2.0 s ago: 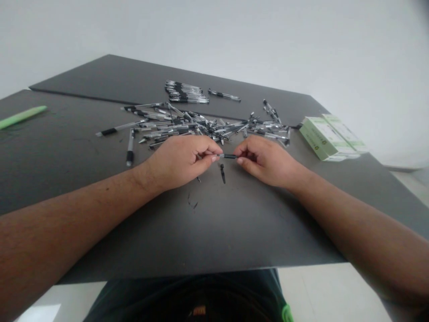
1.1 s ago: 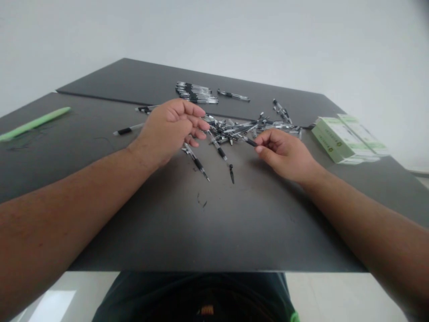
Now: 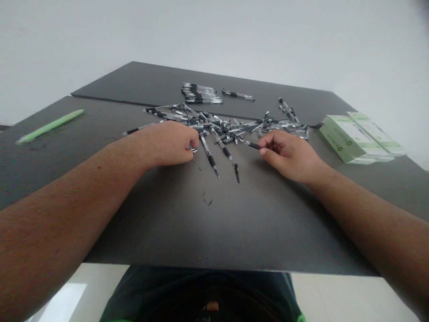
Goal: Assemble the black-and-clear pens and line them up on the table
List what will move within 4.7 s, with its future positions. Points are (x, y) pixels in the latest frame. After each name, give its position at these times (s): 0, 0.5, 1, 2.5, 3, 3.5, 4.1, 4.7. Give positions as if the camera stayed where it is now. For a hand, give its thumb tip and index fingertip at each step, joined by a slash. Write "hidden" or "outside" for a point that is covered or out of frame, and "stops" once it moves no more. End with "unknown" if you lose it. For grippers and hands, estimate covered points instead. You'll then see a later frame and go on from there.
black-and-clear pen: (260, 148) (259, 149) (258, 150) (256, 154) (256, 153) (254, 155) (251, 158) (249, 161)
small silver pen tip: hidden hidden hidden (224, 149) (225, 146) (226, 149) (229, 154) (231, 159)
left hand: (186, 151)/(192, 150) (187, 149)/(187, 152) (187, 149)/(186, 153) (221, 148)/(221, 149) (221, 148)/(222, 147) (221, 149)/(222, 149) (225, 156)/(225, 156) (227, 160)/(227, 161)
right hand: (261, 153)/(259, 151) (259, 154)/(259, 152) (259, 155)/(258, 153) (258, 157)/(255, 156) (258, 157)/(255, 156) (256, 159)/(254, 158) (253, 161)/(251, 161) (252, 165)/(249, 164)

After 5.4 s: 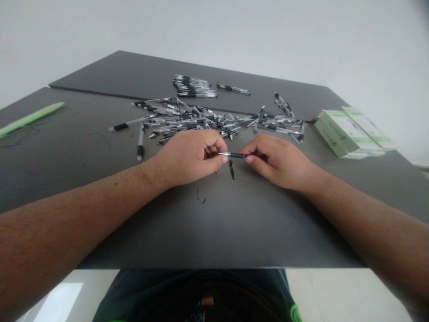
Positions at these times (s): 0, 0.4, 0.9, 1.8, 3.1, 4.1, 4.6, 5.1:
left hand: (222, 158)/(223, 157) (221, 157)/(221, 157) (222, 157)/(222, 157) (214, 152)/(214, 152) (172, 145)/(171, 149) (190, 148)/(185, 151) (184, 151)/(183, 157) (187, 150)/(187, 156)

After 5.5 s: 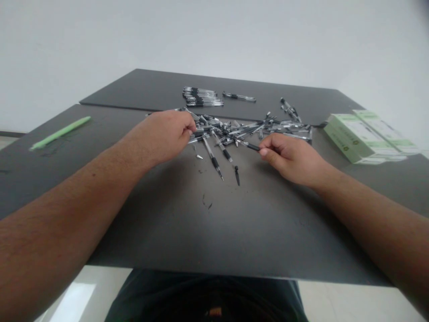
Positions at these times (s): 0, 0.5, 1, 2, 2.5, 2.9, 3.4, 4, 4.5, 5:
black-and-clear pen: (259, 149) (258, 150) (258, 150) (256, 155) (257, 155) (256, 156) (257, 155) (254, 157) (248, 161) (248, 163)
small silver pen tip: (199, 157) (201, 158) (202, 158) (225, 144) (223, 147) (223, 150) (223, 150) (227, 153) (232, 159) (233, 159)
left hand: (187, 131)/(192, 131) (196, 156)/(199, 157) (197, 156)/(198, 160) (220, 147)/(222, 147) (222, 149)/(220, 149) (223, 151)/(220, 151) (222, 153)/(220, 151) (223, 154)/(222, 153) (225, 160)/(226, 162) (226, 161)/(227, 162)
right hand: (260, 152)/(261, 155) (257, 152)/(261, 156) (258, 153)/(260, 156) (257, 157)/(258, 161) (258, 157)/(258, 160) (257, 158)/(256, 161) (258, 158)/(256, 160) (256, 159)/(255, 161) (250, 164)/(248, 166) (249, 166)/(249, 167)

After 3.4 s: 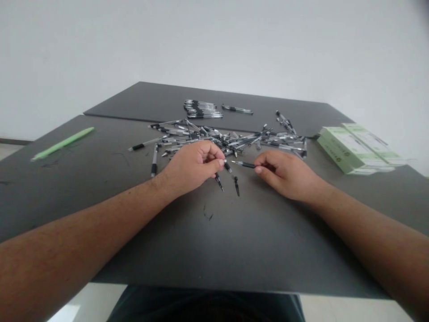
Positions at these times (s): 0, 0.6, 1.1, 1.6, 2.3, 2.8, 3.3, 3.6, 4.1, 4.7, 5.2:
black-and-clear pen: (255, 166) (253, 168) (247, 173) (248, 175) (256, 165) (258, 163) (280, 137) (284, 130) (263, 135) (258, 139) (255, 142)
small silver pen tip: (223, 162) (227, 164) (232, 171) (233, 171) (212, 160) hidden hidden hidden hidden hidden hidden
left hand: (223, 165)/(221, 162) (224, 166)/(222, 165) (225, 171)/(226, 173) (227, 172)/(228, 173) (209, 162)/(210, 162) (196, 165)/(197, 168) (201, 161)/(204, 159) (204, 163)/(206, 163) (204, 163)/(206, 165) (206, 165)/(207, 167) (206, 167)/(209, 168)
right hand: (257, 169)/(255, 171) (255, 170)/(254, 172) (249, 175)/(247, 177) (249, 177)/(249, 178) (257, 168)/(258, 169) (259, 166)/(260, 166) (274, 141)/(276, 140) (272, 137)/(276, 137) (255, 141)/(254, 142) (252, 144)/(248, 143) (249, 146)/(246, 145)

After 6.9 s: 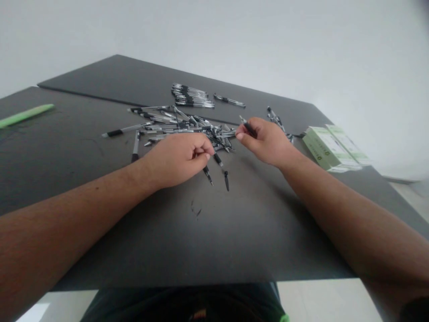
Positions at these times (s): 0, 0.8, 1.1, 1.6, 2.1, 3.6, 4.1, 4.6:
black-and-clear pen: (253, 132) (244, 143) (254, 159) (248, 161) (246, 162) (244, 169) stops
small silver pen tip: (237, 136) (224, 150) (219, 156) (220, 158) (223, 162) (225, 166) stops
left hand: (205, 156)/(210, 156) (221, 153)/(215, 159) (214, 156)/(214, 159) (216, 158)/(215, 162) (218, 162)/(218, 165) (219, 167)/(220, 171) stops
right hand: (236, 135)/(236, 138) (224, 152)/(224, 147) (252, 159)/(238, 155) (250, 165)/(243, 162) (249, 166)/(240, 163) (243, 172)/(242, 171) stops

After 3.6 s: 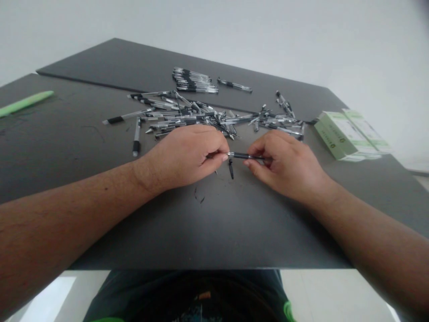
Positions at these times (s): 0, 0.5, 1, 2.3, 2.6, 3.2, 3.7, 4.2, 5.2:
small silver pen tip: (229, 154) (228, 154) (228, 154) (229, 157) (228, 157) (230, 150) (226, 145) (223, 148) (229, 156)
left hand: (222, 155)/(224, 159) (222, 154)/(223, 159) (225, 154)/(224, 157) (224, 156)/(223, 161) (222, 156)/(222, 161) (223, 152)/(224, 155) (224, 150)/(226, 148) (224, 156)/(225, 153) (225, 156)/(222, 159)
right hand: (249, 160)/(247, 159) (249, 160)/(248, 161) (250, 159)/(247, 160) (246, 163)/(249, 165) (246, 163)/(246, 167) (244, 159)/(248, 169) (243, 152)/(236, 166) (239, 157)/(237, 165) (244, 165)/(247, 170)

